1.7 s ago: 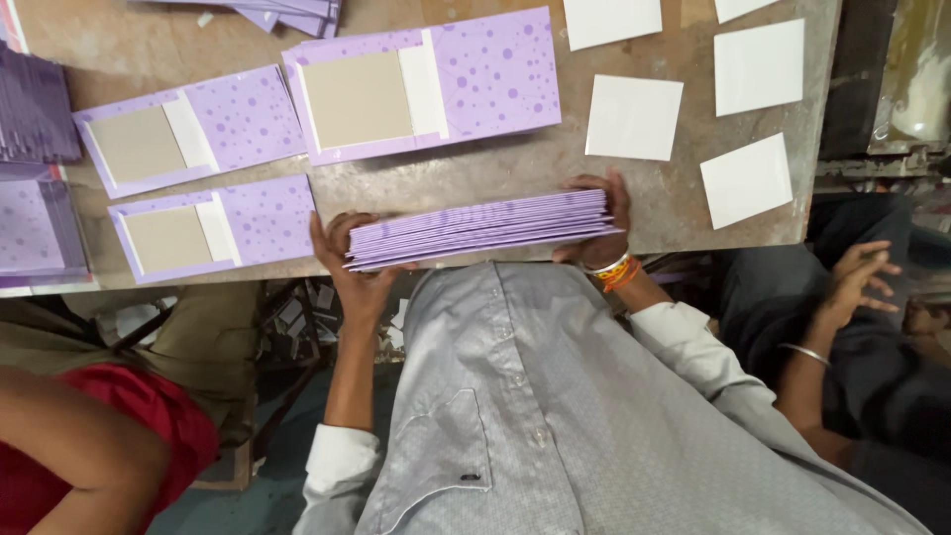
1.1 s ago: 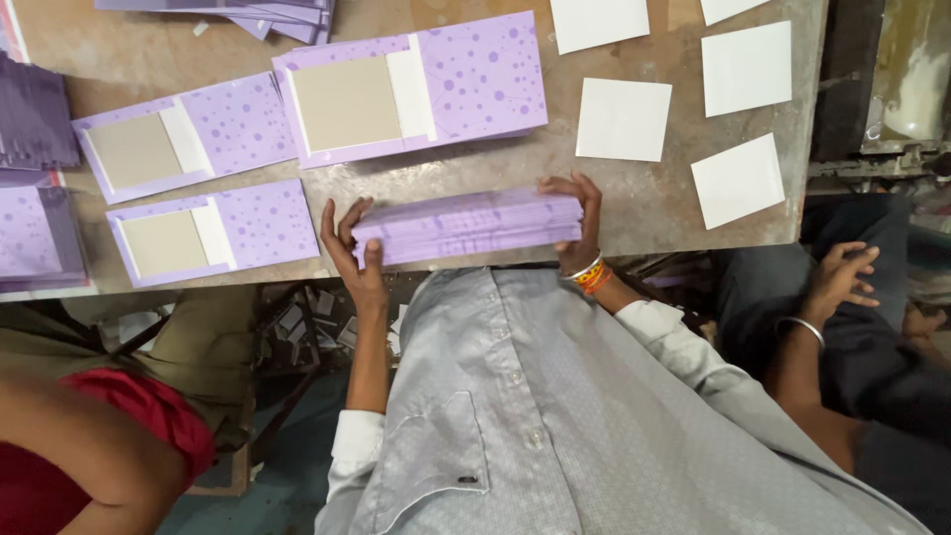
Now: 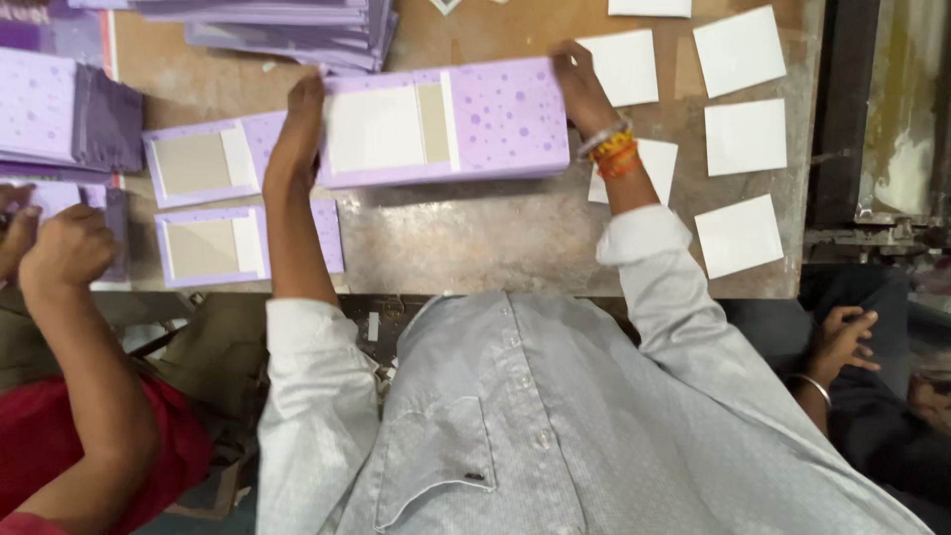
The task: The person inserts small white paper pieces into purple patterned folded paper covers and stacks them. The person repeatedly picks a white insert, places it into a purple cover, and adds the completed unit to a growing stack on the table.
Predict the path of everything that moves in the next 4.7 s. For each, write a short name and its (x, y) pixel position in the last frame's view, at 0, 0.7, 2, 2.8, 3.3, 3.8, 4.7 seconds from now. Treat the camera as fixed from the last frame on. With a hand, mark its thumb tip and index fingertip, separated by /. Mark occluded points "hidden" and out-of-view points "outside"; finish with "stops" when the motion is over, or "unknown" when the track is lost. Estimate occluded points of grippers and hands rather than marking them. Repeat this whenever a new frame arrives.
stack of purple dotted covers: (443, 122) (453, 114) (453, 112) (440, 134) (451, 154) (458, 154) (257, 148)
stack of purple dotted covers: (446, 174) (458, 159) (458, 160) (444, 174) (452, 163) (460, 159) (263, 151)
single purple dotted cover: (223, 158) (223, 158) (212, 215) stops
left hand: (309, 72)/(312, 88) (331, 133)/(332, 119) (248, 200)/(267, 137) (332, 90)/(351, 101) (307, 109)/(357, 116) (324, 95)/(327, 111) (132, 132)/(93, 87)
right hand: (562, 52)/(568, 46) (559, 79)/(535, 89) (562, 80)/(540, 102) (529, 101)/(512, 102) (557, 78)/(522, 95) (559, 92)/(529, 101) (403, 97)/(421, 113)

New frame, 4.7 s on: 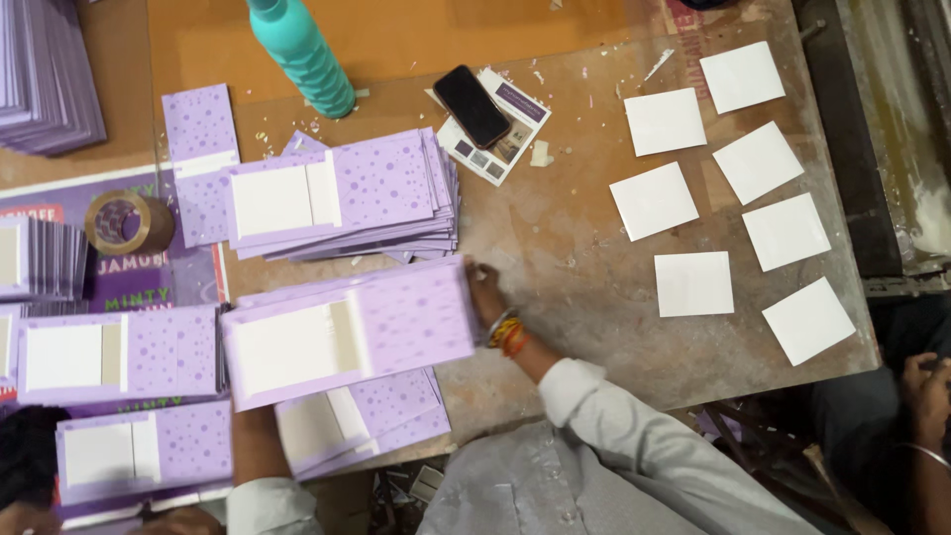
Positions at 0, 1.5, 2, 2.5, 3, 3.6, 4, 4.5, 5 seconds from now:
stack of purple dotted covers: (354, 331) (392, 287) stops
stack of purple dotted covers: (354, 327) (336, 303) stops
stack of purple covers with white inserts: hidden hidden outside outside outside outside outside (537, 182) (572, 342)
left hand: (265, 350)/(237, 321) (483, 325)/(470, 311) (516, 196)/(488, 185) (527, 215)/(502, 201) (530, 214)/(509, 206) (527, 214)/(505, 204) (503, 209)/(478, 198) (448, 221)/(445, 208) (529, 321)/(488, 304)
right hand: (469, 263)/(482, 267) (552, 246)/(535, 255) (609, 8)/(586, 39) outside outside outside (559, 14)/(568, 12) (618, 208)/(608, 194) (662, 327)/(650, 312)

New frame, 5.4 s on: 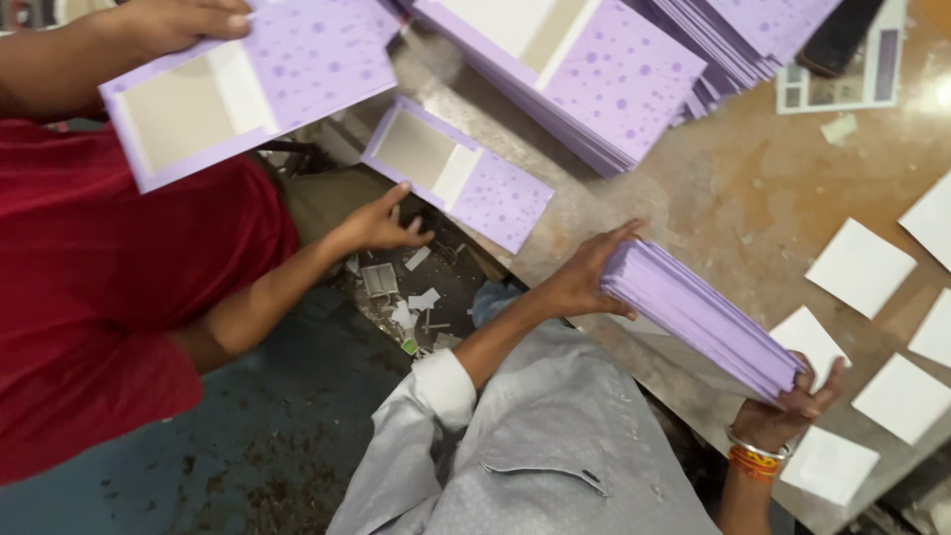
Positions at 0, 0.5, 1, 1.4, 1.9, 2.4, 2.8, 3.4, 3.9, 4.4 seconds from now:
single purple dotted cover: (248, 82) (248, 82) (248, 82) (248, 82) (248, 82) (328, 94) (332, 117) (366, 96) hidden hidden
stack of purple covers with white inserts: (701, 322) (708, 339) (712, 352) (702, 349) (695, 352) (689, 344) (686, 342) (750, 351) (765, 366) (736, 348)
left hand: (628, 321)/(635, 223) (621, 311)/(614, 235) (570, 265)/(572, 222) (483, 176)/(450, 154) (359, 76)/(369, 66) (408, 77)/(383, 66) (427, 112)/(405, 91) (660, 328)/(652, 249) (680, 286)/(679, 247) (677, 280)/(680, 239)
right hand: (810, 413)/(836, 367) (807, 410)/(828, 388) (813, 411)/(828, 392) (815, 404)/(829, 384) (809, 404)/(819, 390) (805, 396)/(810, 384) (806, 395)/(809, 382) (823, 414)/(839, 385) (820, 455)/(840, 383) (703, 385)/(823, 370)

